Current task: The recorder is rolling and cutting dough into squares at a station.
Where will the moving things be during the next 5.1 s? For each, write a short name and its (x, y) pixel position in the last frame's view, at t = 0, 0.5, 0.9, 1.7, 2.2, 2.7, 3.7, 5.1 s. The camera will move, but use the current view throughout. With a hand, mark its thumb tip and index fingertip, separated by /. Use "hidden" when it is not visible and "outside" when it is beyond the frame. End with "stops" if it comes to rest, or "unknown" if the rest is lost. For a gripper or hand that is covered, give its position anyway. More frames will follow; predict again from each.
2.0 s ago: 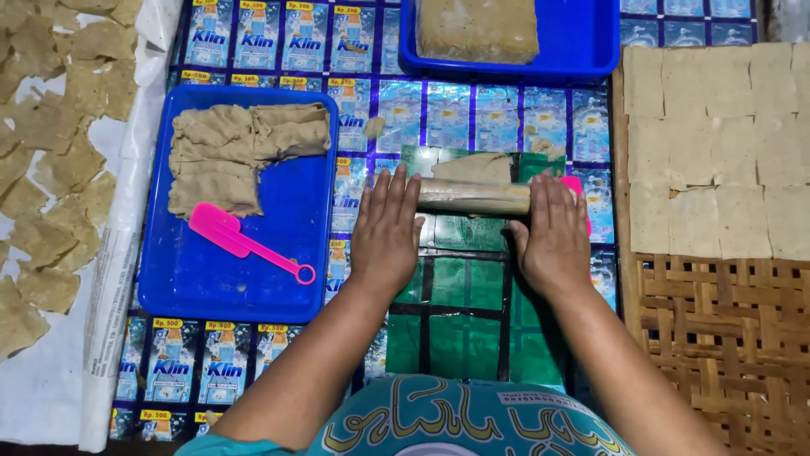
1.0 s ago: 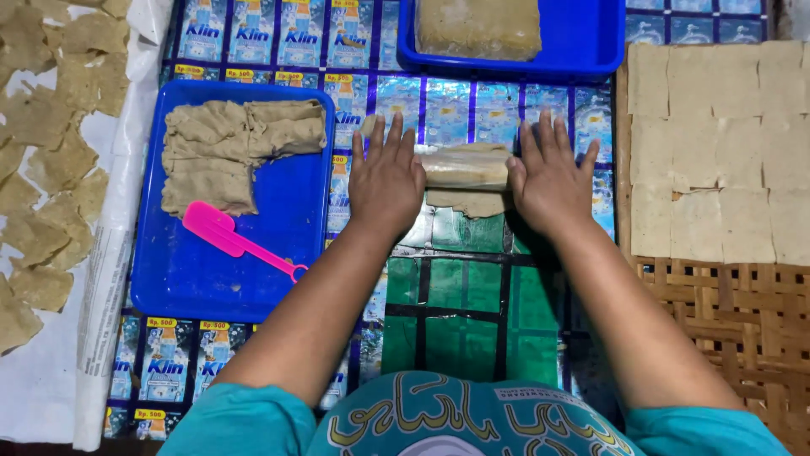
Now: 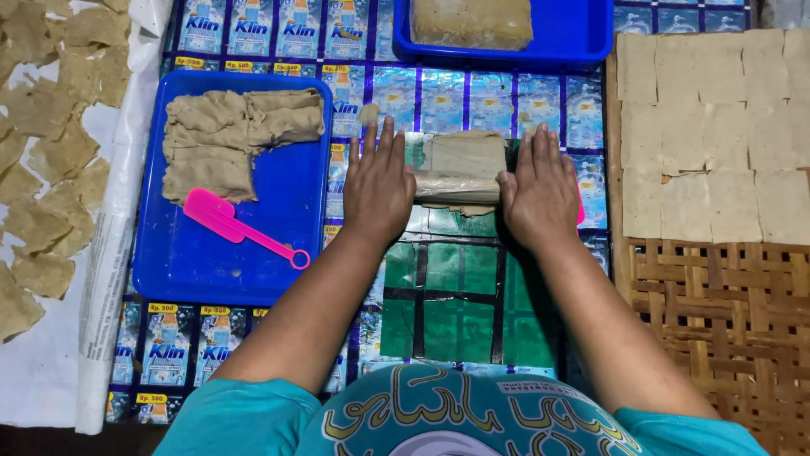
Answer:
plastic-wrapped rolling pin: (457, 189) (463, 208) (463, 165) (465, 147) (471, 188) (481, 208) (397, 174) (399, 174)
pink plastic spatula: (581, 210) (581, 210) (581, 210) (581, 210) (581, 210) (581, 210) (532, 278) (507, 174)
flattened dough sheet: (467, 168) (466, 177) (463, 183) (467, 171) (470, 166) (473, 185) stops
left hand: (407, 167)/(401, 134) (417, 212)/(403, 176) (418, 122)/(404, 93) (409, 117)/(398, 70) (419, 197)/(414, 160) (435, 228)/(433, 189) (402, 243)/(390, 204) (404, 244)/(397, 206)
right hand: (503, 173)/(526, 135) (496, 223)/(530, 180) (506, 132)/(522, 96) (505, 107)/(518, 68) (505, 191)/(519, 151) (577, 208)/(571, 192) (525, 265)/(537, 261) (517, 181)/(530, 175)

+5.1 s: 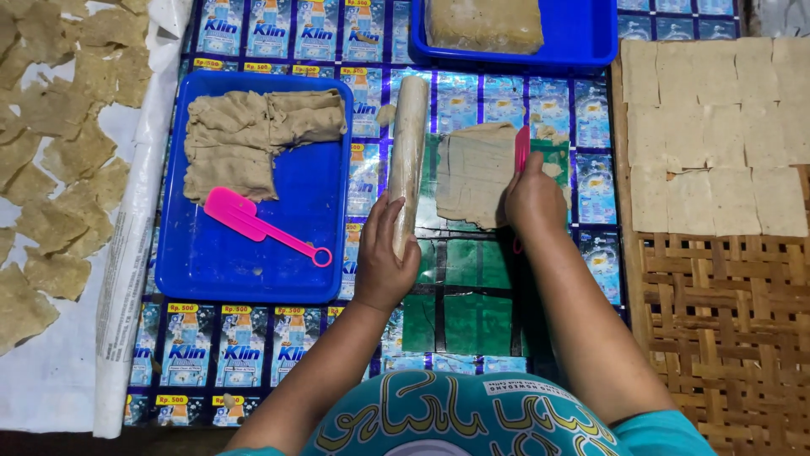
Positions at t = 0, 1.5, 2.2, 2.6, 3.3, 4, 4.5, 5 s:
pink plastic spatula: (521, 165) (453, 198) (547, 156) (559, 209) (534, 215) (524, 196) (561, 179) (496, 178)
right hand: (519, 176)/(531, 170) (457, 204)/(467, 194) (552, 173)/(556, 161) (561, 214)/(561, 210) (535, 219)/(535, 214) (525, 200)/(522, 195) (560, 184)/(561, 180) (493, 182)/(496, 181)

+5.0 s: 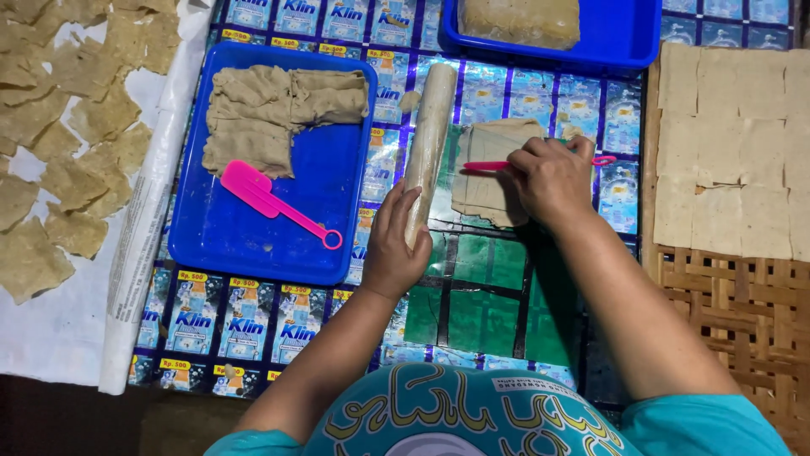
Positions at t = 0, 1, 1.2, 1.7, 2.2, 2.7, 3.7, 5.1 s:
pink plastic spatula: (515, 165) (529, 262) (585, 245) (587, 184) (560, 199) (537, 179) (574, 245) (565, 217)
left hand: (422, 229)/(420, 190) (422, 225)/(419, 188) (423, 227)/(419, 188) (422, 227)/(420, 192) (420, 226)/(419, 192) (420, 227)/(418, 193) (429, 223)/(429, 193) (467, 150)/(467, 145)
right hand: (512, 171)/(515, 171) (534, 270)/(534, 266) (583, 260)/(569, 238) (601, 198)/(588, 183) (572, 217)/(555, 204) (526, 195)/(529, 170) (579, 259)/(555, 241) (537, 192)/(521, 173)

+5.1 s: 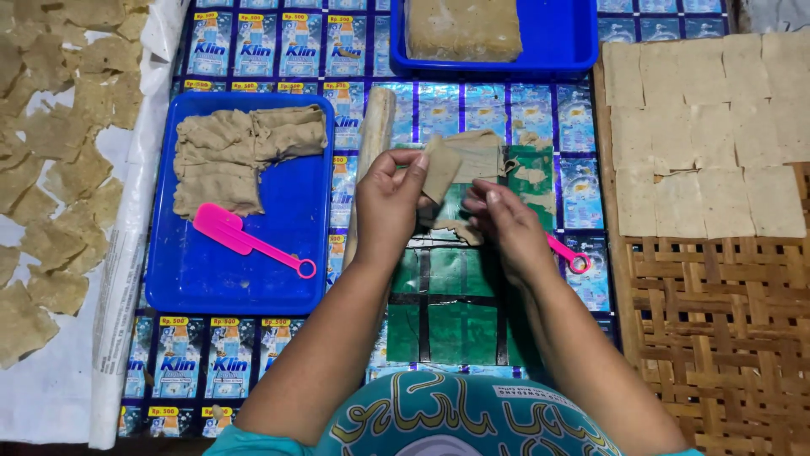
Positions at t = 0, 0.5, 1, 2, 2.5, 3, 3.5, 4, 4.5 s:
plastic-wrapped rolling pin: (372, 152) (372, 152) (372, 152) (372, 152) (372, 152) (378, 166) (360, 166) (356, 165) (347, 153)
pink plastic spatula: (552, 243) (552, 243) (552, 243) (552, 243) (552, 243) (531, 207) (455, 216) (463, 174) (525, 133)
flattened dough sheet: (473, 160) (473, 160) (473, 160) (473, 160) (473, 160) (473, 160) (473, 160) (438, 150) (438, 139)
thin dough square: (439, 168) (530, 230) (791, 204) (804, 193) (776, 182) stops
left hand: (419, 162)/(420, 158) (499, 214)/(500, 215) (538, 290)/(548, 271) (544, 289)/(551, 269) (521, 266)/(527, 277) (398, 227)/(398, 209) (381, 234)/(386, 216) (376, 231)/(379, 215) (366, 219)/(370, 203)
right hand: (492, 197)/(477, 180) (579, 236)/(569, 222) outside outside (705, 209)/(710, 191) (522, 236)/(513, 217) (478, 222)/(461, 218) (476, 181)/(476, 175) (542, 139)/(539, 136)

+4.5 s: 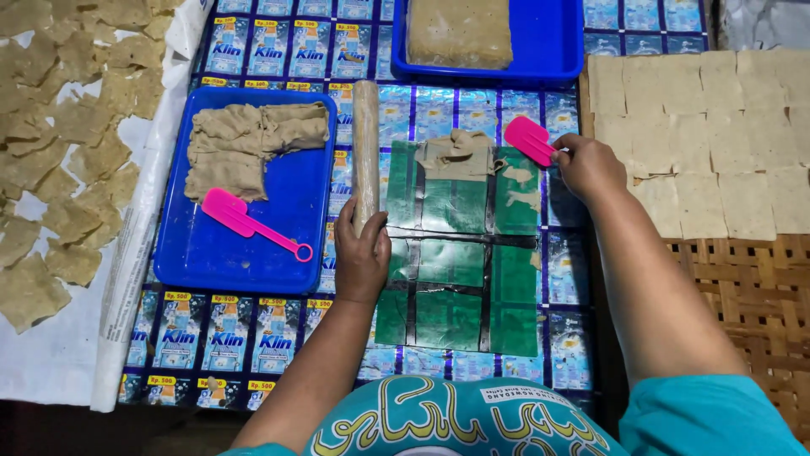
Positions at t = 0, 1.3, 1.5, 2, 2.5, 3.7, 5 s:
plastic-wrapped rolling pin: (366, 165) (405, 151) (447, 177) (454, 147) (454, 156) (457, 144) (456, 180)
pink plastic spatula: (545, 151) (470, 243) stops
flattened dough sheet: (457, 156) (457, 156) (457, 156) (459, 164) (456, 166) (462, 172) (462, 165)
left hand: (382, 230)/(387, 214) (391, 218)/(370, 175) (413, 211)/(420, 171) (428, 118)/(415, 101) (417, 141)/(417, 116) (411, 109)/(404, 72) (417, 179)/(406, 148)
right hand: (560, 155)/(556, 152) (478, 220)/(476, 213) (506, 129)/(506, 116) (505, 115)/(509, 89) (496, 140)/(511, 108) (496, 104)/(516, 71) (487, 186)/(515, 144)

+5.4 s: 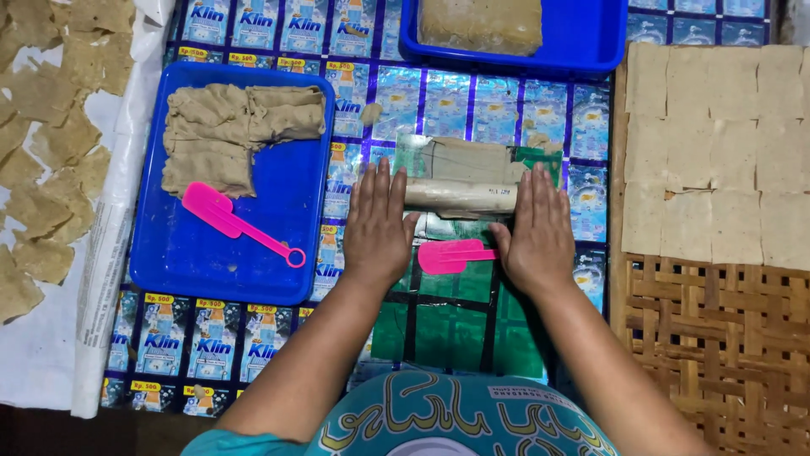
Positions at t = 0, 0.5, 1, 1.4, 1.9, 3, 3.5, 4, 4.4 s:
plastic-wrapped rolling pin: (459, 196) (463, 132) (461, 172) (460, 190) (386, 175) stops
pink plastic spatula: (478, 255) (478, 255) (478, 255) (475, 258) (491, 257) (519, 197) (487, 189) (529, 240) (501, 235)
flattened dough sheet: (471, 171) (467, 169) (468, 159) (470, 190) stops
left hand: (417, 211)/(402, 168) (414, 85)/(395, 42) (421, 177)/(414, 135) (410, 234)/(392, 199) (381, 240)/(364, 215) stops
right hand: (490, 223)/(527, 174) (505, 82)/(528, 43) (493, 175)/(521, 128) (480, 265)/(480, 242) (493, 268)/(491, 257) (515, 205)/(516, 202) (488, 198)/(497, 196) (513, 242)/(522, 258) (496, 241)/(503, 250)

